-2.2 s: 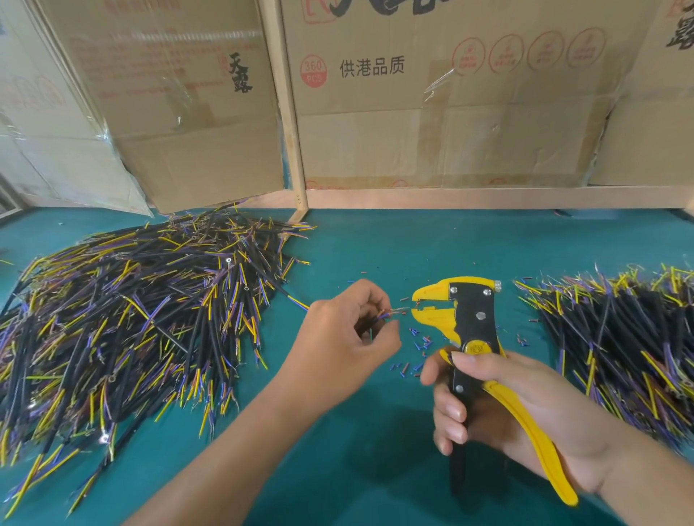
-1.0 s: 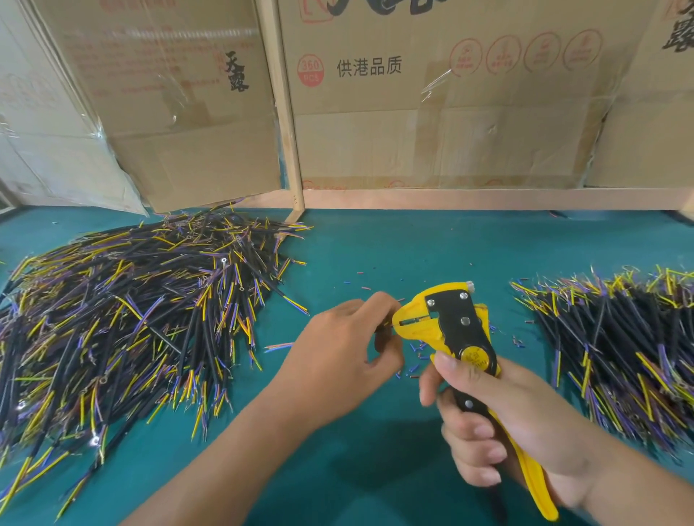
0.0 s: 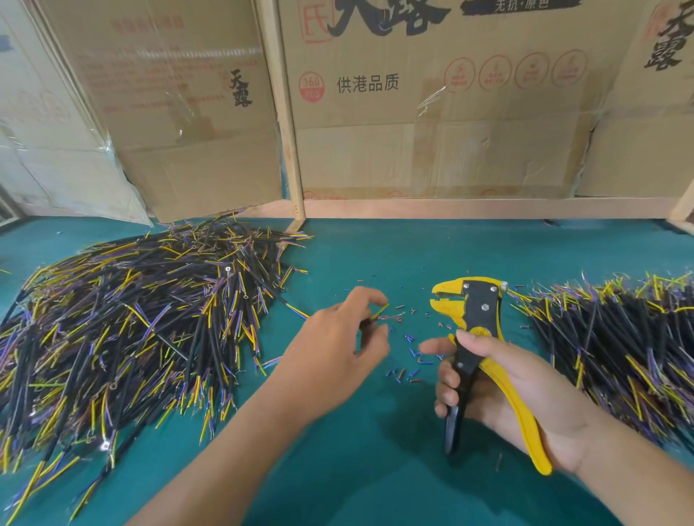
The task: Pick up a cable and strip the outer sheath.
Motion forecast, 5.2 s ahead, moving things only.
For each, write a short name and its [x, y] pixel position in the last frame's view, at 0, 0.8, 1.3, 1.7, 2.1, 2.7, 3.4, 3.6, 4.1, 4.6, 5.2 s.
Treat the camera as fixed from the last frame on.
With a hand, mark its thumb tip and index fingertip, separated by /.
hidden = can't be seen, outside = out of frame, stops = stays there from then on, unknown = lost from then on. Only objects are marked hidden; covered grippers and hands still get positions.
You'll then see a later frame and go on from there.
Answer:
yellow and black wire stripper: [479, 338] [477, 339] [472, 340] [468, 340] [464, 341] [448, 342] [461, 335] [460, 334] [452, 333] stops
black cable with colored wires: [363, 324] [392, 320] hidden hidden hidden hidden hidden hidden hidden hidden hidden
black cable with colored wires: hidden hidden hidden hidden [272, 296] [304, 262] [380, 330] [377, 355] [370, 362] [361, 348] [315, 289]
left hand: [385, 327]/[386, 302] [399, 327]/[418, 275] unknown

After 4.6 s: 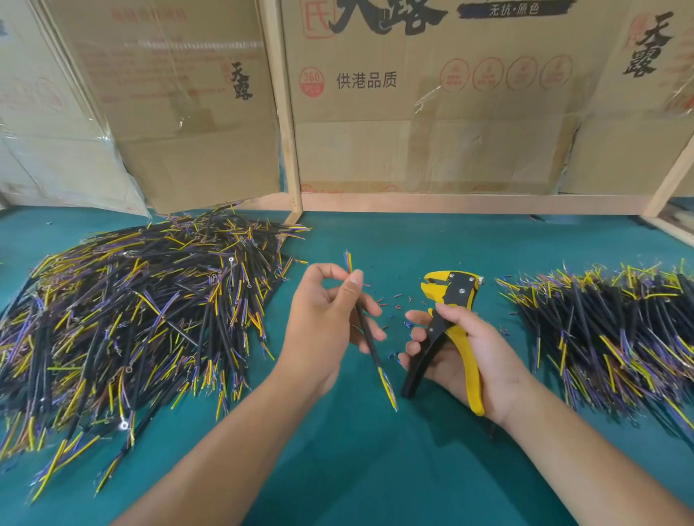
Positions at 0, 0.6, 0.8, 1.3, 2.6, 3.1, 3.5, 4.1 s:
yellow and black wire stripper: [449, 319] [446, 317] [446, 318] [448, 321] [442, 320] [431, 325] [426, 338] [426, 341]
black cable with colored wires: [368, 331] [322, 277] [338, 279] [334, 302] [339, 296] [344, 303] [350, 304] [353, 307]
left hand: [354, 274]/[347, 283] [345, 277]/[353, 307] [354, 285]/[362, 309] [340, 278]/[349, 273] [350, 292]/[357, 285] [353, 297]/[360, 294] [358, 301]/[365, 297] [369, 306]/[365, 291]
right hand: [430, 305]/[399, 318] [427, 303]/[402, 318] [426, 303]/[403, 317] [426, 302]/[403, 318] [423, 306]/[400, 322] [405, 328]/[387, 343] [402, 351]/[384, 364] [400, 354]/[385, 367]

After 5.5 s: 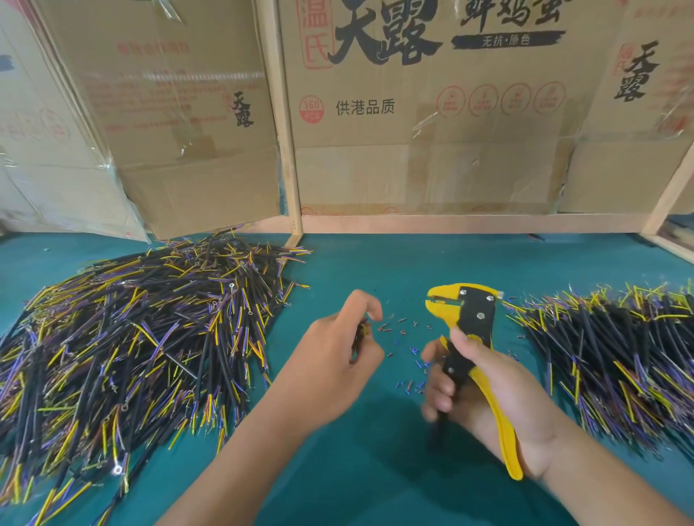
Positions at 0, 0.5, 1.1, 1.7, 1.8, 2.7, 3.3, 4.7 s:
yellow and black wire stripper: [471, 348] [455, 353] [454, 369] [456, 375] [457, 370] [441, 373] [447, 380] [452, 374]
black cable with colored wires: [359, 338] [368, 344] [368, 351] [370, 355] [368, 353] [358, 339] [361, 343] [365, 348]
left hand: [369, 336]/[379, 324] [380, 345]/[390, 337] [378, 352]/[384, 329] [379, 356]/[387, 329] [376, 355]/[385, 330] [368, 337]/[370, 313] [374, 342]/[376, 317] [374, 350]/[380, 321]
right hand: [444, 333]/[418, 359] [430, 354]/[401, 372] [429, 378]/[403, 397] [426, 376]/[408, 403] [430, 367]/[410, 397] [418, 375]/[391, 396] [418, 377]/[379, 401] [420, 376]/[392, 400]

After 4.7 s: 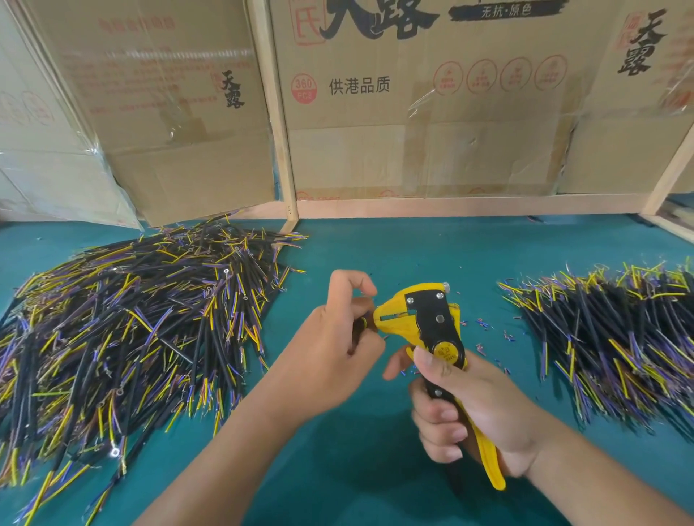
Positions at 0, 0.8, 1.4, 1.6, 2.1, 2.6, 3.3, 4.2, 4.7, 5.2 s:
yellow and black wire stripper: [446, 352] [472, 329] [459, 336] [462, 348] [461, 341] [460, 333] [458, 333] [456, 336] stops
black cable with colored wires: [358, 329] [354, 326] [436, 292] [491, 304] hidden hidden hidden hidden hidden hidden
black cable with colored wires: hidden hidden hidden hidden hidden hidden hidden [382, 337] [353, 298] [371, 319]
left hand: [367, 331]/[373, 301] [365, 329]/[370, 303] [448, 285]/[478, 275] [530, 235]/[551, 257] unknown
right hand: [413, 355]/[385, 380] [436, 320]/[408, 343] [430, 315]/[427, 334] [437, 330]/[437, 336] unknown

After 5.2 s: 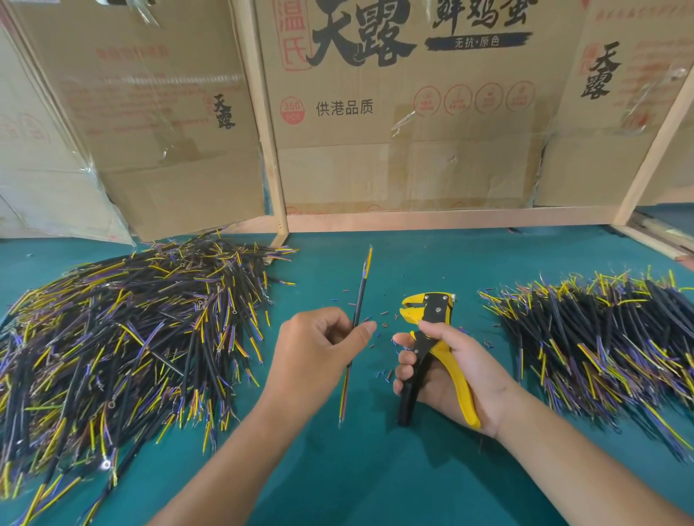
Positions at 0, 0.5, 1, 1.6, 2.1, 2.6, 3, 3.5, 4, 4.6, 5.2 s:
black cable with colored wires: [355, 329] [346, 335] [341, 328] [336, 329] [344, 321] [344, 329] [345, 330] [358, 339] [374, 352] [380, 345] [379, 344]
left hand: [372, 321]/[342, 349] [369, 309]/[359, 327] [351, 297]/[369, 313] [349, 299]/[358, 295] [356, 307]/[366, 300] [357, 343]/[364, 338] [359, 338]/[368, 332] [376, 341]/[380, 335] [398, 358]/[401, 352] [394, 332]/[401, 345] [382, 330]/[387, 344]
right hand: [410, 323]/[390, 341] [411, 323]/[391, 340] [411, 324]/[390, 339] [411, 325]/[391, 340] [411, 325]/[390, 340] [411, 325]/[388, 345] [404, 334]/[386, 352] [402, 334]/[388, 356] [393, 350]/[390, 350] [395, 349]/[395, 356] [395, 347]/[399, 360]

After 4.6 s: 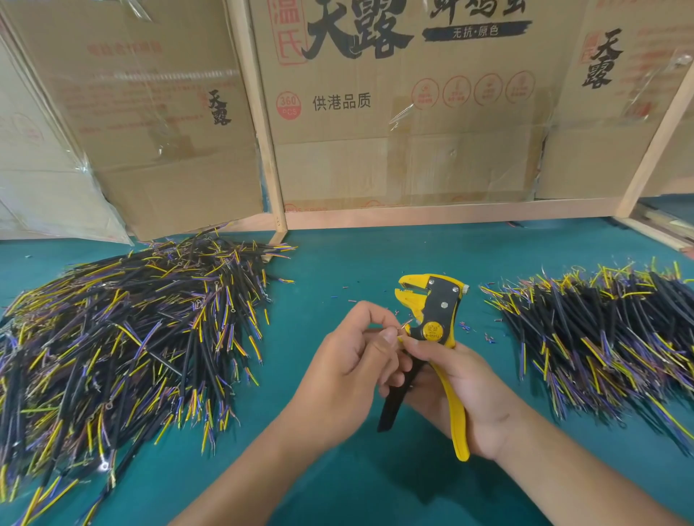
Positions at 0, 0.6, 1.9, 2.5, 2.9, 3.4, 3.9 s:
yellow and black wire stripper: [432, 336] [433, 335] [424, 342] [435, 336] [429, 351] stops
black cable with colored wires: [380, 342] [378, 341] [344, 336] [331, 325] [335, 325] stops
left hand: [393, 329]/[401, 342] [381, 327]/[386, 340] [364, 325]/[360, 341] [367, 312]/[342, 326] [356, 321]/[356, 328] [360, 323]/[357, 333] [358, 317]/[362, 326]
right hand: [394, 346]/[394, 353] [394, 343]/[399, 357] [393, 359]/[386, 361] [410, 351]/[398, 361] [404, 366]/[395, 382] [408, 367]/[401, 382] [407, 372]/[401, 387]

